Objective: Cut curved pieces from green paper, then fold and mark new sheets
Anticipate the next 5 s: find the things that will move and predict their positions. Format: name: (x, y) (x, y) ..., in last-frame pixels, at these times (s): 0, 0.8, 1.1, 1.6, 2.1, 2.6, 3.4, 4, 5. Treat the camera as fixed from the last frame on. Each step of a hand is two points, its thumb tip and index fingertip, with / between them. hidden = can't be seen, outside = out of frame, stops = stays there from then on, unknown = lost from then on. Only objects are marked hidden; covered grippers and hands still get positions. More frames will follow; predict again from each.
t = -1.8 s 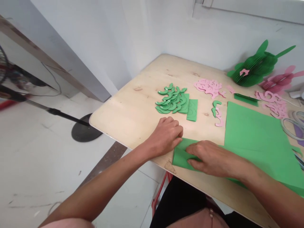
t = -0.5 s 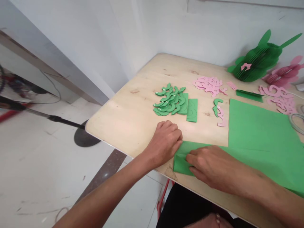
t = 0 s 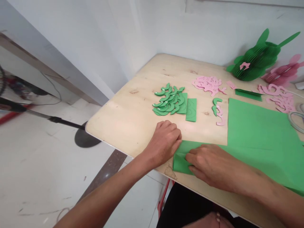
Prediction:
green paper sheet with folded flap: (232, 163) (232, 163) (232, 163) (233, 165) (227, 172) (226, 175) (227, 178) stops
left hand: (179, 139)/(178, 144) (179, 139)/(178, 144) (179, 139)/(178, 144) (169, 145)/(179, 144) (165, 163)/(177, 155) (165, 168)/(176, 157) (166, 173)/(174, 165) (167, 175)/(175, 170) (170, 179)/(179, 173)
right hand: (194, 164)/(196, 171) (194, 164)/(196, 171) (194, 164)/(196, 170) (194, 163)/(200, 170) (193, 163)/(202, 169) (193, 162)/(203, 166) (192, 163)/(203, 164) (194, 161)/(203, 162) (192, 160)/(202, 161)

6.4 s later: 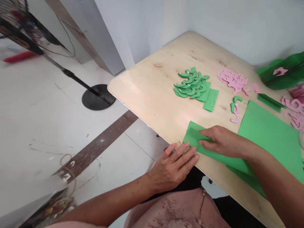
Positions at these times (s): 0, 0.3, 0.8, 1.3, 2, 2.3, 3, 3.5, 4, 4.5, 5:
green paper sheet with folded flap: (233, 161) (233, 161) (232, 160) (233, 160) (233, 160) (233, 160) (233, 160) (238, 163) (241, 164) (241, 164) (241, 167)
left hand: (189, 169)/(197, 159) (188, 168)/(197, 158) (187, 169)/(198, 159) (186, 167)/(198, 158) (186, 168)/(198, 159) (186, 168)/(198, 159) (186, 168)/(198, 160) (187, 166)/(199, 157) (187, 166)/(199, 154) (167, 155)/(183, 140) (182, 172)/(203, 160)
right hand: (201, 142)/(211, 144) (201, 142)/(210, 144) (200, 142)/(210, 144) (201, 142)/(210, 144) (202, 142)/(210, 144) (201, 142)/(210, 143) (201, 142)/(209, 144) (201, 141)/(207, 145) (201, 142)/(200, 141) (203, 143)/(199, 140) (202, 143)/(198, 139)

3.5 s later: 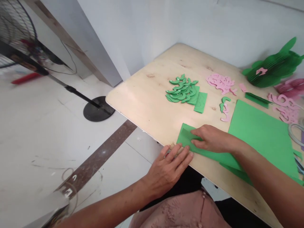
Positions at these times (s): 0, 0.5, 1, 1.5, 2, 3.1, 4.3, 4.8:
green paper sheet with folded flap: (227, 158) (232, 159) (233, 160) (233, 162) (232, 161) (243, 164) (236, 159) (229, 155)
left hand: (182, 166)/(192, 156) (181, 166)/(193, 153) (161, 157)/(175, 141) (177, 172)/(196, 159) (163, 162)/(180, 146) (174, 165)/(194, 153) (176, 163)/(198, 155) (177, 161)/(194, 150)
right hand: (194, 141)/(199, 144) (194, 142)/(193, 141) (195, 143)/(192, 141) (194, 143)/(192, 140) (195, 144)/(191, 140) (212, 142)/(206, 138) (287, 182)/(284, 167) (275, 177)/(275, 165)

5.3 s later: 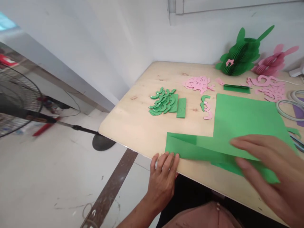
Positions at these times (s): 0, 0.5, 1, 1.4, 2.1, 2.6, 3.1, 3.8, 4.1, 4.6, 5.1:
green paper sheet with folded flap: (214, 151) (215, 153) (213, 153) (213, 152) (213, 149) (213, 147) (215, 147) (216, 147) (218, 148) (222, 147) (224, 146)
left hand: (171, 172)/(179, 156) (173, 171)/(179, 157) (173, 172)/(178, 157) (173, 173)/(178, 158) (171, 174)/(178, 158) (171, 175)/(178, 158) (171, 176)/(177, 159) (178, 178)/(183, 157) (175, 181)/(179, 161) (171, 179)/(175, 159) (176, 174)/(180, 153)
right hand: (228, 162)/(218, 146) (176, 140)/(178, 142) (175, 138)/(178, 141) (175, 138)/(178, 141) (174, 138)/(177, 141) (174, 137)/(177, 140) (174, 138)/(177, 139) stops

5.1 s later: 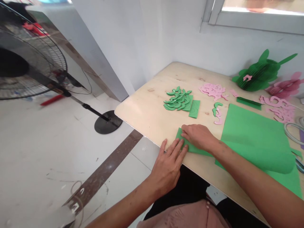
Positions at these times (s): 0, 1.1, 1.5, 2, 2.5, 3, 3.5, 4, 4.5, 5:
left hand: (180, 166)/(188, 147) (181, 173)/(190, 156) (179, 173)/(188, 157) (178, 171)/(188, 156) (176, 168)/(180, 151) (182, 167)/(185, 149) (178, 164)/(186, 150) (177, 164)/(186, 151) (176, 164)/(191, 150) (180, 168)/(191, 153)
right hand: (183, 134)/(185, 134) (183, 133)/(185, 134) (183, 134)/(185, 134) (183, 134)/(185, 134) (183, 134)/(184, 134) (183, 134)/(183, 133) (189, 131)/(188, 130) (190, 172)/(185, 157) (283, 169)/(296, 152) (273, 173)/(271, 158)

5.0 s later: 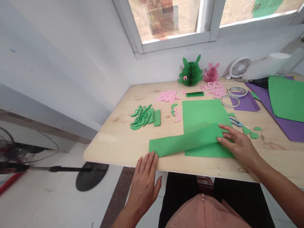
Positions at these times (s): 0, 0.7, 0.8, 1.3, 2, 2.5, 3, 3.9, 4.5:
green paper sheet with folded flap: (188, 141) (200, 135) (200, 135) (205, 137) (202, 143) (200, 146) (202, 147) (198, 148) (197, 148)
left hand: (158, 175)/(160, 156) (175, 173)/(171, 148) (177, 172)/(171, 147) (169, 160)/(169, 142) (164, 142)/(166, 137) (166, 147)/(169, 140) (165, 151)/(170, 149) (163, 167)/(168, 163) (161, 170)/(166, 164)
right hand: (218, 137)/(217, 126) (233, 136)/(233, 125) (234, 136)/(234, 126) (237, 144)/(233, 135) (239, 181)/(226, 157) (207, 158)/(199, 150) (186, 157)/(180, 148) (181, 166)/(176, 157) (180, 167)/(176, 158)

